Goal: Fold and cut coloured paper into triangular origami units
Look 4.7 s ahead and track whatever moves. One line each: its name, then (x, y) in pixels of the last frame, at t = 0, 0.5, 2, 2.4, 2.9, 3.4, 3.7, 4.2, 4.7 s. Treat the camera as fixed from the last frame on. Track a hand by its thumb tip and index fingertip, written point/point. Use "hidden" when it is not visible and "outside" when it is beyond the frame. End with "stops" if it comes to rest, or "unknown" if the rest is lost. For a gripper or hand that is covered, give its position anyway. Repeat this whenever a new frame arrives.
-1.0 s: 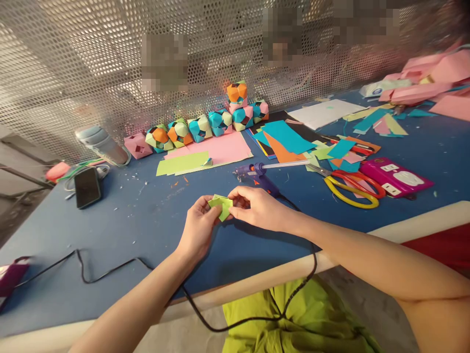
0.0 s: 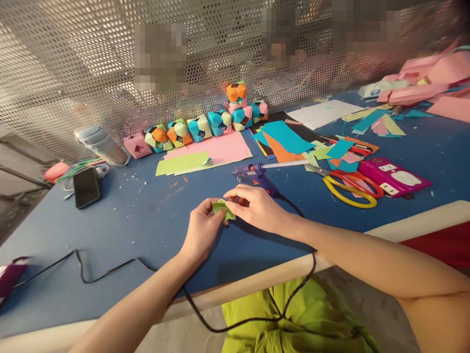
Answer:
purple hot glue gun: (254, 172) (254, 172) (253, 173) (243, 201) (243, 205) stops
left hand: (228, 209)/(227, 205) (231, 212)/(228, 203) (219, 197)/(217, 200) (216, 196)/(215, 201) (216, 199)/(216, 204) stops
right hand: (228, 203)/(225, 204) (231, 202)/(229, 208) (252, 184)/(253, 184) (242, 207)/(247, 206) (247, 210)/(248, 208) stops

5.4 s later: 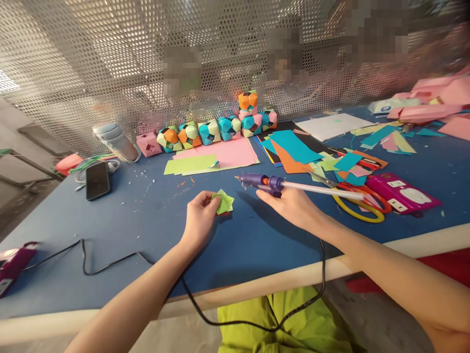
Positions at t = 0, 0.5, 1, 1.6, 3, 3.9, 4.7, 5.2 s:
folded light green paper unit: (224, 202) (224, 204) (231, 212) (233, 215) (237, 220) (235, 211) (233, 209) (232, 208)
left hand: (222, 196)/(221, 200) (222, 196)/(221, 200) (229, 203)/(228, 207) (233, 205)/(231, 210) (232, 205)/(231, 213) (234, 207)/(231, 211) (241, 214)/(228, 209) (233, 208)/(232, 204)
right hand: (260, 191)/(259, 192) (279, 193)/(289, 200) (234, 203)/(237, 205) (241, 206)/(238, 211) (238, 205)/(242, 217) (236, 209)/(230, 204) (241, 203)/(241, 209) (238, 207)/(237, 205)

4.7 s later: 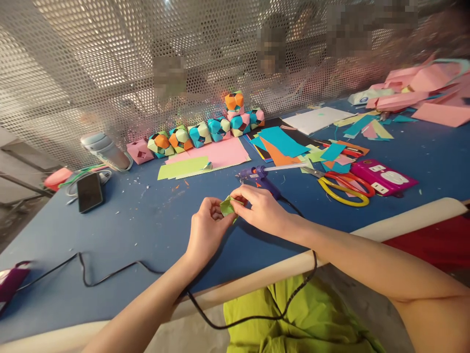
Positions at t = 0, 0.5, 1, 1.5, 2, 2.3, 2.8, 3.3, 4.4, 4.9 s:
purple hot glue gun: (256, 174) (256, 174) (256, 174) (256, 174) (256, 174) (253, 177) (246, 201) (246, 202) (249, 202) (251, 197)
left hand: (235, 211)/(223, 207) (227, 206)/(226, 203) (226, 206)/(224, 205) (228, 206)/(225, 206) (219, 203)/(216, 201) stops
right hand: (234, 201)/(234, 206) (231, 205)/(230, 203) (232, 204)/(234, 209) (230, 203)/(235, 211) (268, 190)/(281, 189) (258, 185)/(259, 185) (247, 206)/(253, 207) (248, 208)/(253, 207) (249, 207)/(256, 206) (251, 204)/(259, 206)

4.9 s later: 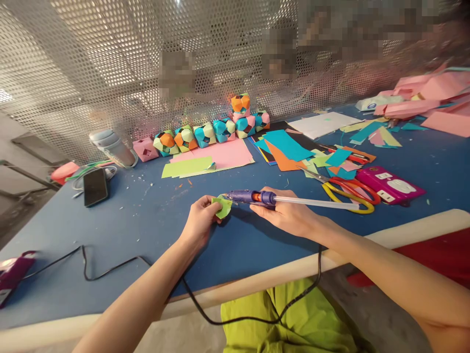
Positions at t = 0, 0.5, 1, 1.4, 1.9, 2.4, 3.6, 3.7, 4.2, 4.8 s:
folded light green paper unit: (222, 207) (221, 206) (221, 205) (224, 208) (224, 208) (221, 205) (228, 213) stops
purple hot glue gun: (255, 198) (258, 197) (261, 190) (258, 193) (261, 190) (263, 182) stops
right hand: (254, 205)/(262, 208) (255, 205)/(263, 207) (256, 201)/(258, 206) (253, 203)/(248, 203) (255, 202)/(249, 201) (258, 193)/(256, 194) (230, 204)/(233, 207) (230, 205)/(235, 208) (229, 206)/(233, 206) (236, 207)/(231, 216)

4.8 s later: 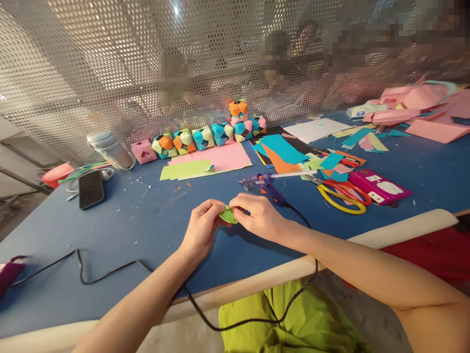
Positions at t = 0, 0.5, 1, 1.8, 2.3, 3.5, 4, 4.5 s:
folded light green paper unit: (228, 215) (229, 219) (232, 225) (232, 218) (232, 215) (184, 197) (182, 199) (195, 206)
folded teal paper unit: (210, 169) (210, 169) (210, 169) (210, 169) (210, 169) (200, 175) (187, 178) (196, 198)
left hand: (226, 206)/(226, 211) (229, 205)/(226, 212) (227, 213)/(228, 216) (228, 213)/(225, 213) (228, 207)/(227, 213) (180, 190)/(182, 190) (176, 186)/(179, 188) (196, 195)/(194, 193)
right hand: (236, 207)/(231, 217) (236, 210)/(231, 217) (234, 209)/(237, 216) (237, 206)/(238, 214) (235, 206)/(233, 208) (207, 171)/(205, 173) (201, 178)/(194, 181) (213, 194)/(212, 190)

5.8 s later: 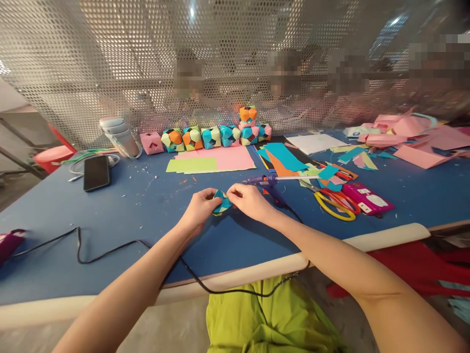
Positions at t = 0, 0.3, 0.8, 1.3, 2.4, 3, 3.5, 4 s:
purple hot glue gun: (267, 181) (267, 181) (267, 181) (260, 190) (239, 203) (238, 204) (240, 203) (241, 199)
left hand: (224, 201)/(224, 200) (223, 201)/(223, 201) (219, 199)/(219, 197) (216, 200)/(216, 197) stops
right hand: (228, 195)/(230, 201) (226, 196)/(227, 202) (280, 199)/(289, 203) (257, 198)/(258, 201) (243, 209)/(243, 207) stops

